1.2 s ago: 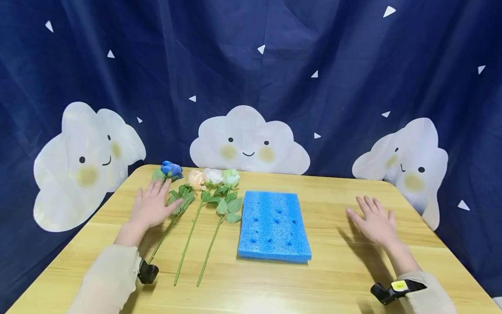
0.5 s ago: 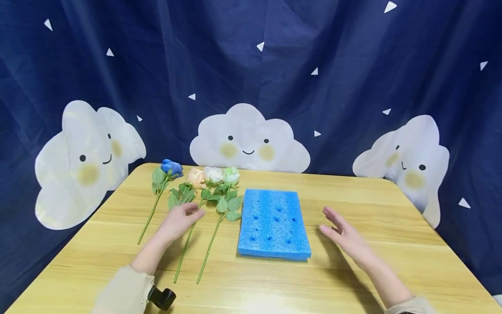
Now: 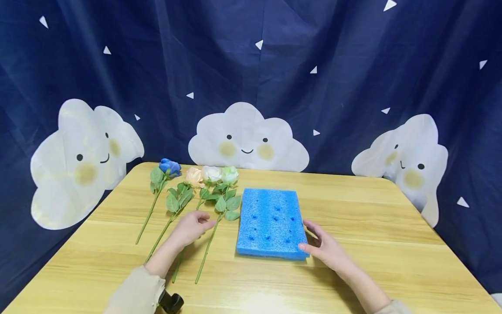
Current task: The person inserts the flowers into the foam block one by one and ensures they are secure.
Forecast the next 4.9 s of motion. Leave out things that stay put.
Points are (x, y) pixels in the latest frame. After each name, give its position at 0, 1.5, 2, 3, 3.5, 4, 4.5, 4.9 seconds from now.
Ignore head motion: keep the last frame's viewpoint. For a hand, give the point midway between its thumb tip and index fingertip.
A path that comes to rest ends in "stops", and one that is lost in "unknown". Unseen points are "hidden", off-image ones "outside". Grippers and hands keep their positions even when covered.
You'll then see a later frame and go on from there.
pale green rose: (222, 212) (223, 212) (221, 213) (222, 166) (233, 151) (243, 139) (256, 136) (259, 137)
left hand: (210, 221) (213, 230) (215, 228) (220, 192) (233, 178) (247, 167) (257, 163) (260, 164)

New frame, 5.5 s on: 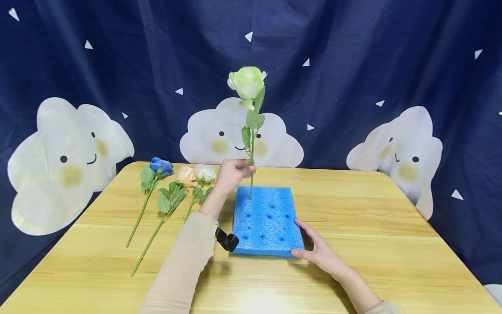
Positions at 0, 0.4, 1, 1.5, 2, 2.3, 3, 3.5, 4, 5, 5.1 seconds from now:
left hand: (252, 164) (254, 170) (251, 175) (252, 175) (252, 174) (252, 175) (253, 176) (254, 174) (239, 174) (156, 190) (153, 195)

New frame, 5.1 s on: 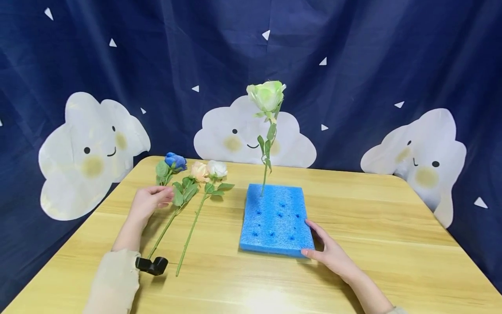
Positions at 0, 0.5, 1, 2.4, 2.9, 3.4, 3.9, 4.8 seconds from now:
peach rose: (180, 208) (180, 208) (183, 209) (188, 192) (194, 174) (209, 163) (225, 155) (292, 177)
left hand: (168, 189) (171, 210) (178, 216) (188, 203) (195, 187) (209, 179) (227, 180) (281, 205)

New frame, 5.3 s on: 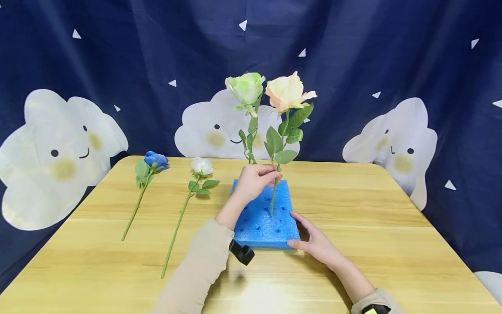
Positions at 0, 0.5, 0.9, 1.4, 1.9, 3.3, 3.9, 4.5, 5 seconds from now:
peach rose: (281, 151) (284, 143) (286, 139) (286, 141) (284, 141) (287, 144) (287, 149) stops
left hand: (279, 174) (284, 162) (286, 157) (285, 157) (284, 157) (285, 163) (283, 170) stops

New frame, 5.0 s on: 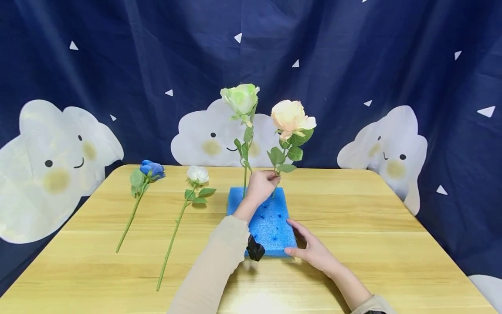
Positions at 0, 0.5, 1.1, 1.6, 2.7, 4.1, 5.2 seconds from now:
white rose: (180, 219) (180, 219) (180, 219) (180, 219) (180, 219) (180, 215) (180, 206)
left hand: (279, 178) (282, 177) (273, 181) (243, 192) (178, 209) (178, 221) (180, 210)

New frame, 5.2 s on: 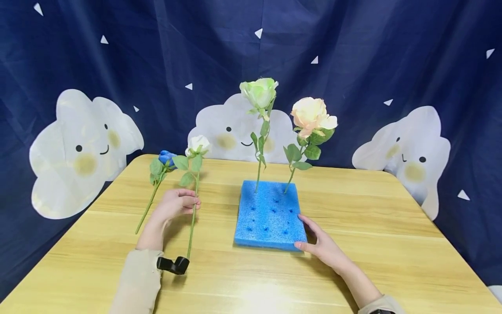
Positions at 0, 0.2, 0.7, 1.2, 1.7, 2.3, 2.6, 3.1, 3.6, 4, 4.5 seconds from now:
white rose: (196, 195) (197, 186) (196, 167) (205, 151) (235, 144) (271, 145) (286, 149) (299, 151) (303, 152) (298, 156) (297, 159)
left hand: (195, 199) (198, 196) (201, 182) (213, 175) (241, 171) (273, 174) (286, 177) (298, 176) (301, 175) (297, 186) (296, 191)

